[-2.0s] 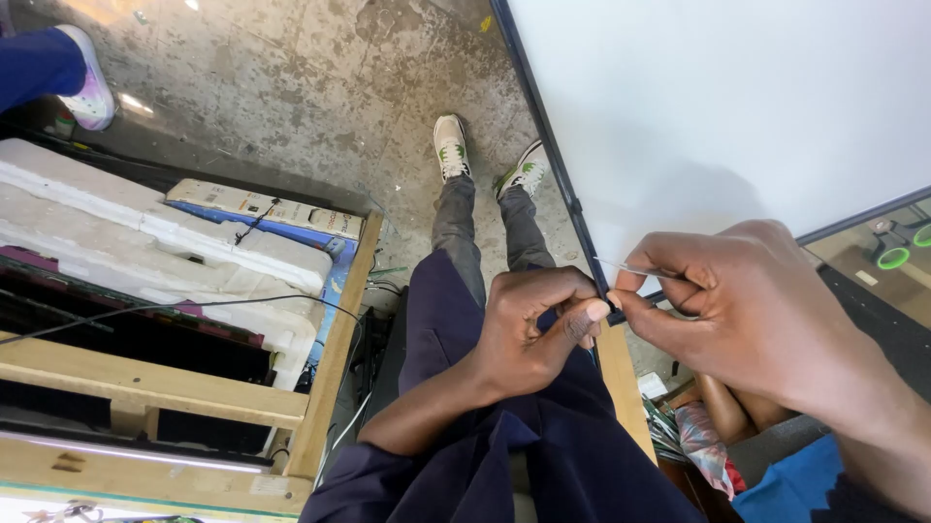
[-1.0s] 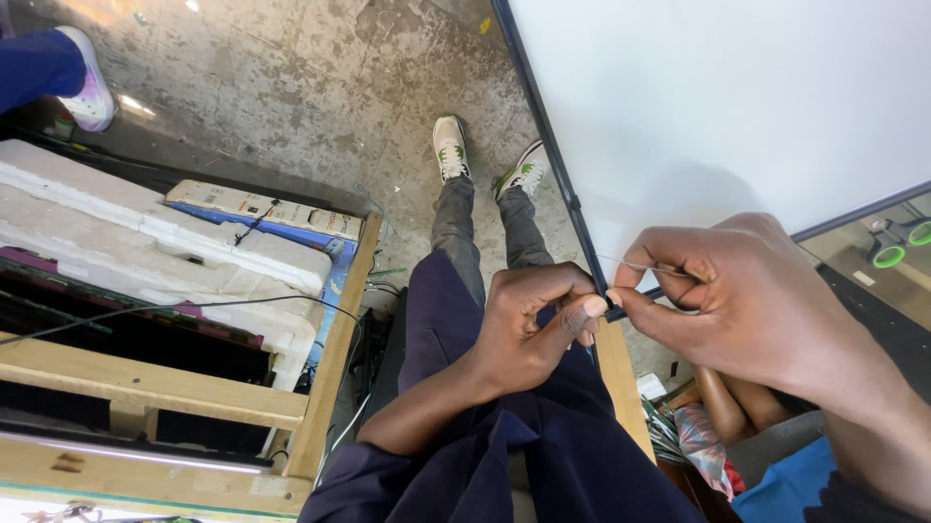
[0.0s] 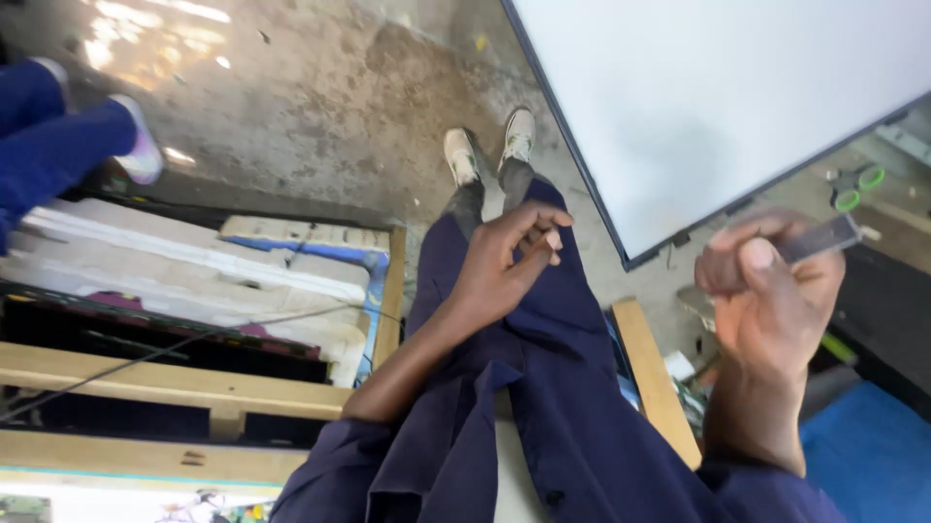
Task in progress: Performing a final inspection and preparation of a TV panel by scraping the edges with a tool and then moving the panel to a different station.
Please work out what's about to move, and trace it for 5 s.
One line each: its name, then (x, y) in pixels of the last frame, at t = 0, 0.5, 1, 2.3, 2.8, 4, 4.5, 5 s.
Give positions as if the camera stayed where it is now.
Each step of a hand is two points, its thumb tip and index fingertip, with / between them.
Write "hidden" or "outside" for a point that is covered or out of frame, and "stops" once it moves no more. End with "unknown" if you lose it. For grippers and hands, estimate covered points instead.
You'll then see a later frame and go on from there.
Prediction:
thin metal scraper blade: (804, 244) outside outside outside outside outside outside outside
left hand: (556, 237)/(570, 225) outside outside outside outside outside outside outside
right hand: (751, 246)/(721, 246) outside/(666, 14) outside outside outside outside outside outside

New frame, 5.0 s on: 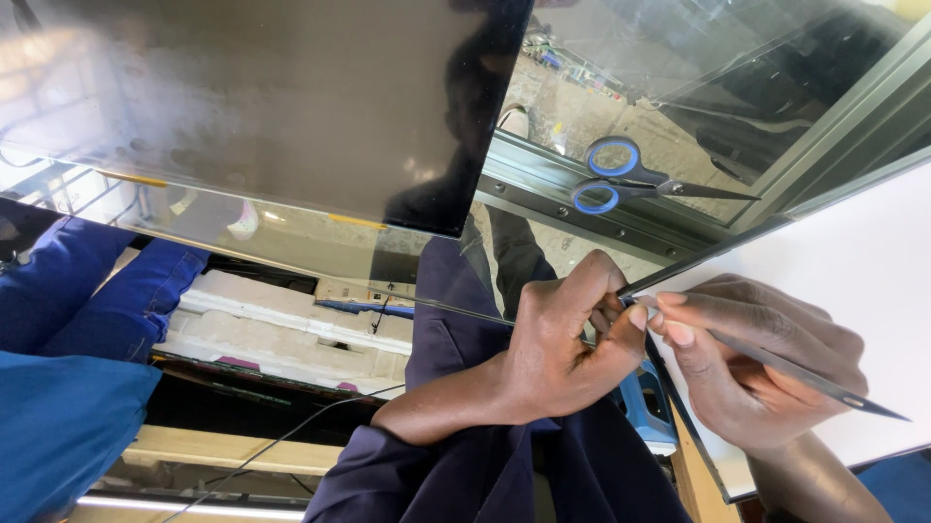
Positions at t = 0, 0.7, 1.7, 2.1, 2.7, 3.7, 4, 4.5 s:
thin metal scraper blade: (771, 359) (771, 361) (768, 359) (767, 356) (772, 354) (683, 303) stops
left hand: (642, 310)/(604, 323) (644, 310)/(604, 325) (643, 311)/(606, 324) (643, 321)/(611, 315) (633, 320)/(614, 316) (622, 326)/(613, 323) (621, 327)/(610, 323) (619, 319)/(607, 319)
right hand: (671, 315)/(669, 298) (672, 316)/(670, 299) (666, 317)/(667, 303) (665, 316)/(664, 299) (670, 320)/(667, 301) (647, 324)/(650, 340) stops

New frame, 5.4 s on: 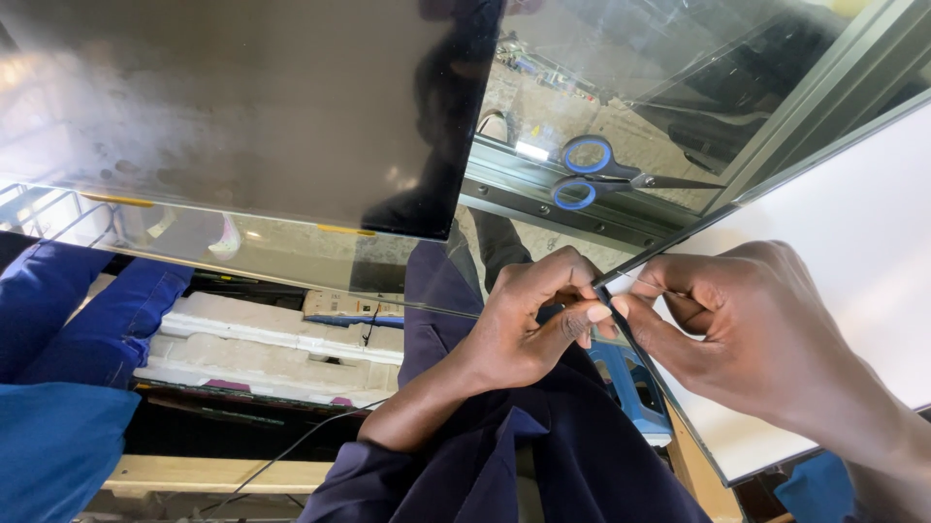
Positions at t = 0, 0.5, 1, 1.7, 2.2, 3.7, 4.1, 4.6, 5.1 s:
thin metal scraper blade: hidden hidden hidden hidden (755, 320) (674, 407) (679, 405) stops
left hand: (603, 304)/(596, 312) (605, 306)/(596, 312) (604, 307)/(596, 312) (603, 309)/(598, 311) (611, 320)/(600, 313) (624, 315)/(604, 324) stops
right hand: (624, 306)/(629, 324) (623, 306)/(627, 333) (622, 302)/(638, 327) (625, 300)/(639, 324) (672, 315)/(680, 342) (662, 351)/(648, 343) stops

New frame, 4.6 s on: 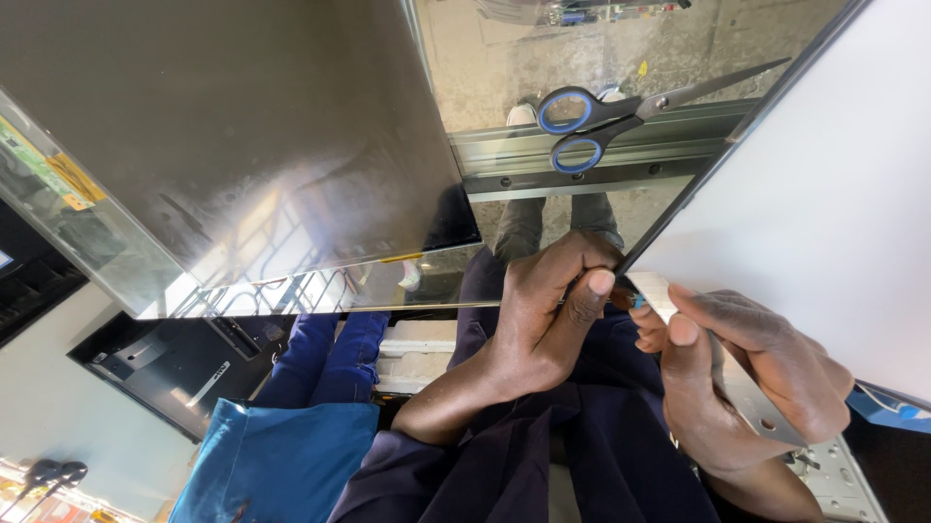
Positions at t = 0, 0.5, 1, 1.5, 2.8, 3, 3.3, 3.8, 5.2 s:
thin metal scraper blade: (722, 363) (723, 362) (724, 362) (724, 360) (725, 358) (725, 358) (726, 358) (723, 355) (719, 344)
left hand: (603, 278)/(606, 295) (602, 276)/(610, 291) (602, 276)/(610, 291) (603, 274)/(611, 290) (601, 274)/(610, 290) (604, 274)/(609, 289) (601, 272)/(611, 291) (599, 272)/(610, 280) (613, 259)/(612, 255)

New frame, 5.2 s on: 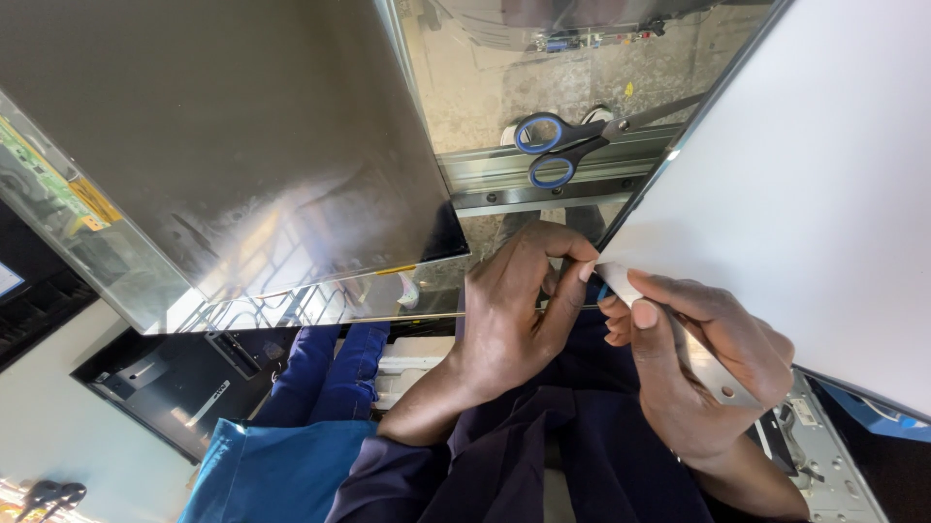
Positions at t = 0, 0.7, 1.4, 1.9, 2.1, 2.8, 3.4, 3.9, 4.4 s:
thin metal scraper blade: (681, 337) (694, 290) (655, 252) (642, 243) stops
left hand: (585, 263)/(584, 259) (572, 274)/(582, 265) (570, 271)/(579, 265) (568, 268)/(577, 263) stops
right hand: (636, 301)/(638, 277) (622, 286)/(614, 217) (602, 268)/(591, 249) (598, 260)/(587, 253) (599, 258)/(590, 258) (597, 254)/(587, 253) (598, 264)/(589, 256) (595, 257)/(587, 255) (600, 253)/(585, 254)

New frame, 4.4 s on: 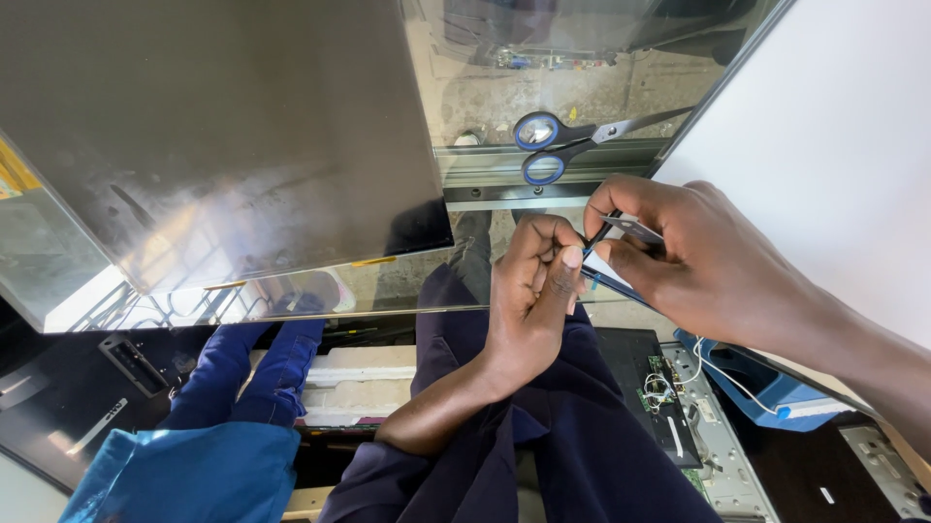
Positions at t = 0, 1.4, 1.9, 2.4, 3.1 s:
white TV panel with black frame: (836, 174) outside outside outside outside
thin metal scraper blade: (637, 231) outside hidden hidden hidden
left hand: (573, 253)/(577, 249) (559, 329)/(551, 313) unknown
right hand: (600, 245)/(584, 246) outside outside (914, 410)/(890, 356) outside

